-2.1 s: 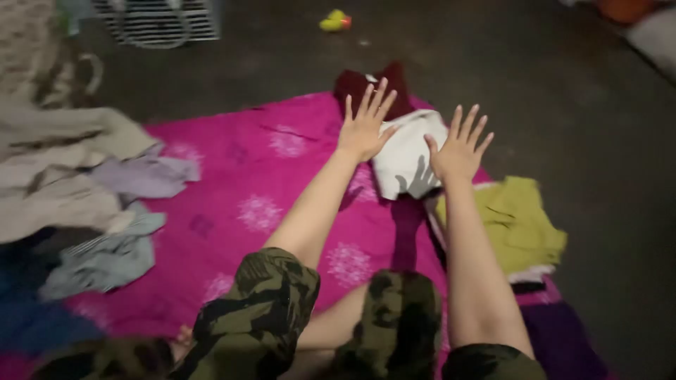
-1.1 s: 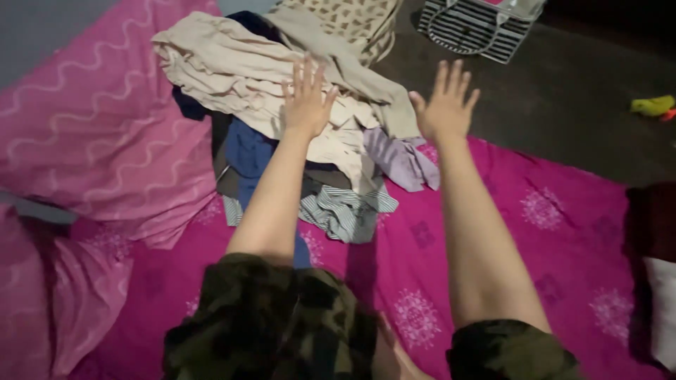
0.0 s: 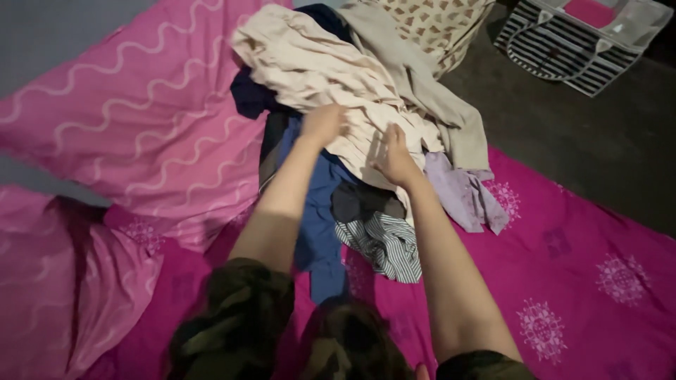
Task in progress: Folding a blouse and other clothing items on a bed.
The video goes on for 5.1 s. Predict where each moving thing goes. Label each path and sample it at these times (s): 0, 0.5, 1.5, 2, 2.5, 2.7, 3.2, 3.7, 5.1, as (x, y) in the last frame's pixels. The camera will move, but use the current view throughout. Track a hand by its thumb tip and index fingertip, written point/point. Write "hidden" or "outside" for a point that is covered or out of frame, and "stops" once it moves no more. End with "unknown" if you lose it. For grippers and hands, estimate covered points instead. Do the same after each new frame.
cream ruffled button-up blouse: (343, 97) (482, 154) outside outside outside outside outside outside outside
left hand: (345, 123)/(341, 120) (551, 139)/(563, 84) outside outside outside outside (645, 61)/(646, 49) (636, 41)/(651, 35) outside
right hand: (370, 162)/(387, 123) (583, 116)/(578, 101) outside outside unknown

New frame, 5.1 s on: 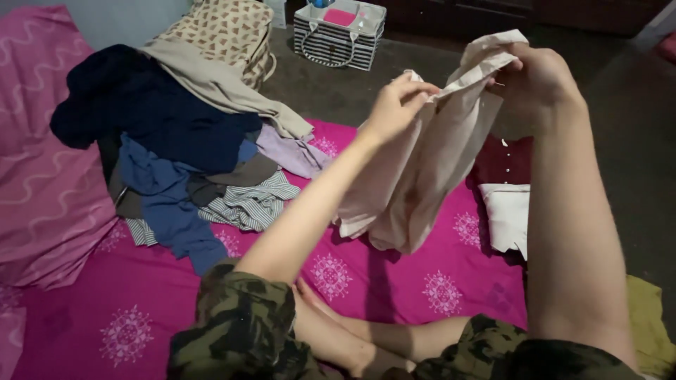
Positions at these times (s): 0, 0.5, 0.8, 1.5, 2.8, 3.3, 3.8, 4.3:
cream ruffled button-up blouse: (423, 158) (400, 176) (388, 178) (393, 201) (377, 188) stops
left hand: (423, 97)/(433, 91) (415, 94)/(412, 98) (405, 99)/(402, 102) (348, 135)/(348, 139) (396, 109)/(396, 112) (393, 113)/(395, 113) (396, 115)/(398, 117) (391, 120)/(394, 117)
right hand: (511, 44)/(510, 57) (432, 116)/(437, 116) (409, 118)/(413, 117) (443, 152)/(448, 153) (406, 111)/(410, 107) (403, 112)/(400, 110) (405, 109)/(409, 117) (404, 109)/(409, 119)

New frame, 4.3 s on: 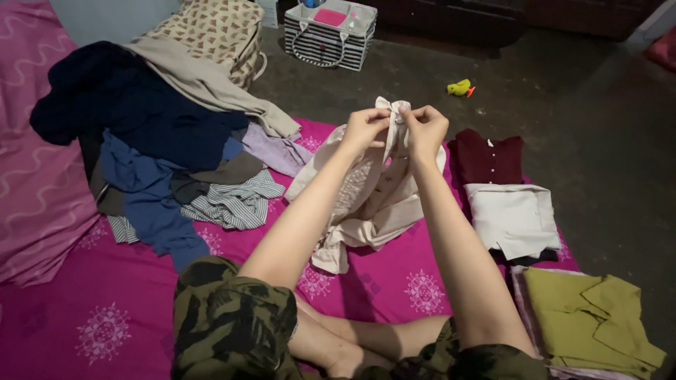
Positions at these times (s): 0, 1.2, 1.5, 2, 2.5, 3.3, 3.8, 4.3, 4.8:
cream ruffled button-up blouse: (373, 190) (376, 194) (374, 196) (377, 198) (371, 197) (396, 129) (392, 135) (391, 159) (409, 151)
left hand: (390, 118)/(394, 115) (393, 118)/(394, 119) (392, 116)/(392, 118) (387, 115)/(388, 107) (370, 118)/(379, 108) (329, 10)/(331, 5) (334, 16)/(352, 13) (331, 51)/(344, 45) (347, 48)/(359, 43)
right hand: (404, 107)/(409, 118) (404, 125)/(410, 118) (406, 125)/(410, 120) (416, 124)/(413, 114) (412, 149)/(411, 139) (507, 114)/(505, 96) (491, 121)/(496, 112) (557, 65)/(559, 60) (572, 29)/(573, 29)

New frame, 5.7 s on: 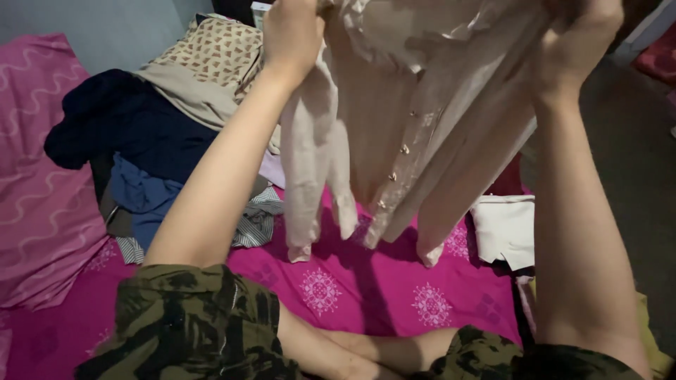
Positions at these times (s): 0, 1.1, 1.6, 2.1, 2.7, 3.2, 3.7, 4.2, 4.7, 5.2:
cream ruffled button-up blouse: (407, 121) (387, 217) (365, 242) (361, 244) (360, 247) (361, 250) stops
left hand: (319, 17)/(321, 6) (315, 115)/(317, 108) (347, 192)/(350, 191) (358, 230)/(358, 221) (356, 223)/(355, 222) (358, 224)/(359, 225) (355, 228)/(358, 230) stops
right hand: (565, 7)/outside (487, 154)/(490, 157) (403, 204)/(399, 197) (370, 230)/(369, 217) (369, 227)/(367, 224) (368, 227)/(367, 225) (366, 228)/(364, 225) (364, 228)/(363, 217) (364, 229)/(363, 221) (362, 231)/(359, 224)

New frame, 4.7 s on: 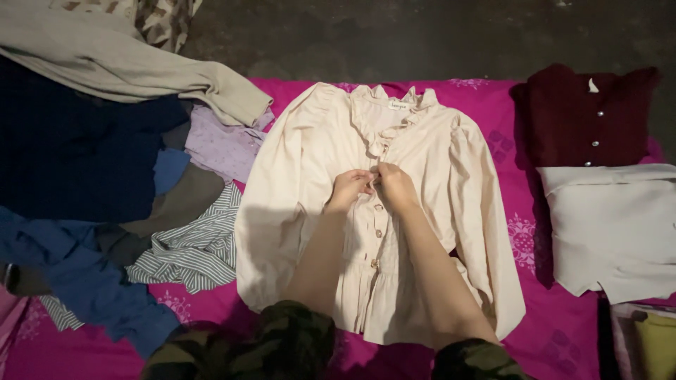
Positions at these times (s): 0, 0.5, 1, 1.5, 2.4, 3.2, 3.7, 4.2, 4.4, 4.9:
cream ruffled button-up blouse: (376, 211) (377, 212) (374, 209) (378, 193) (377, 190) (378, 192) (378, 191) (380, 183) stops
left hand: (369, 176)/(371, 175) (365, 175)/(371, 175) (373, 183)/(370, 175) (366, 192)/(364, 185) (364, 186)/(364, 184) (366, 192)/(365, 189) (367, 189)/(368, 186) (365, 199)/(362, 198) (367, 196)/(365, 196) (364, 195)/(369, 194)
right hand: (377, 182)/(374, 171) (374, 183)/(369, 175) (378, 179)/(378, 173) (374, 192)/(382, 189) (377, 187)/(376, 187) (371, 199)/(369, 189) (373, 198)/(372, 189) (376, 208)/(376, 202) (374, 199)/(374, 197) (375, 198)/(376, 196)

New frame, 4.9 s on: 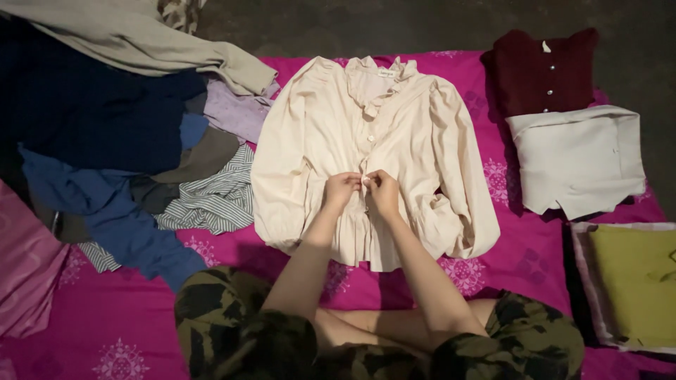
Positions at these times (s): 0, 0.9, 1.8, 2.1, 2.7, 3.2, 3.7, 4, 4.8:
cream ruffled button-up blouse: (372, 164) (372, 165) (367, 167) (366, 162) (367, 149) (367, 148) (368, 151) stops
left hand: (356, 179)/(361, 178) (356, 181)/(356, 181) (353, 180)/(353, 182) (363, 193)/(351, 181) (353, 204)/(350, 189) (355, 190)/(348, 192) (352, 189)/(354, 192) (354, 193)/(355, 194) (350, 190)/(352, 190)
right hand: (367, 181)/(368, 178) (365, 185)/(363, 181) (360, 196)/(359, 189) (361, 209)/(365, 198) (363, 200)/(365, 193) (359, 194)/(362, 190) (362, 194)/(362, 189) (359, 196)/(360, 186) (359, 201)/(357, 193)

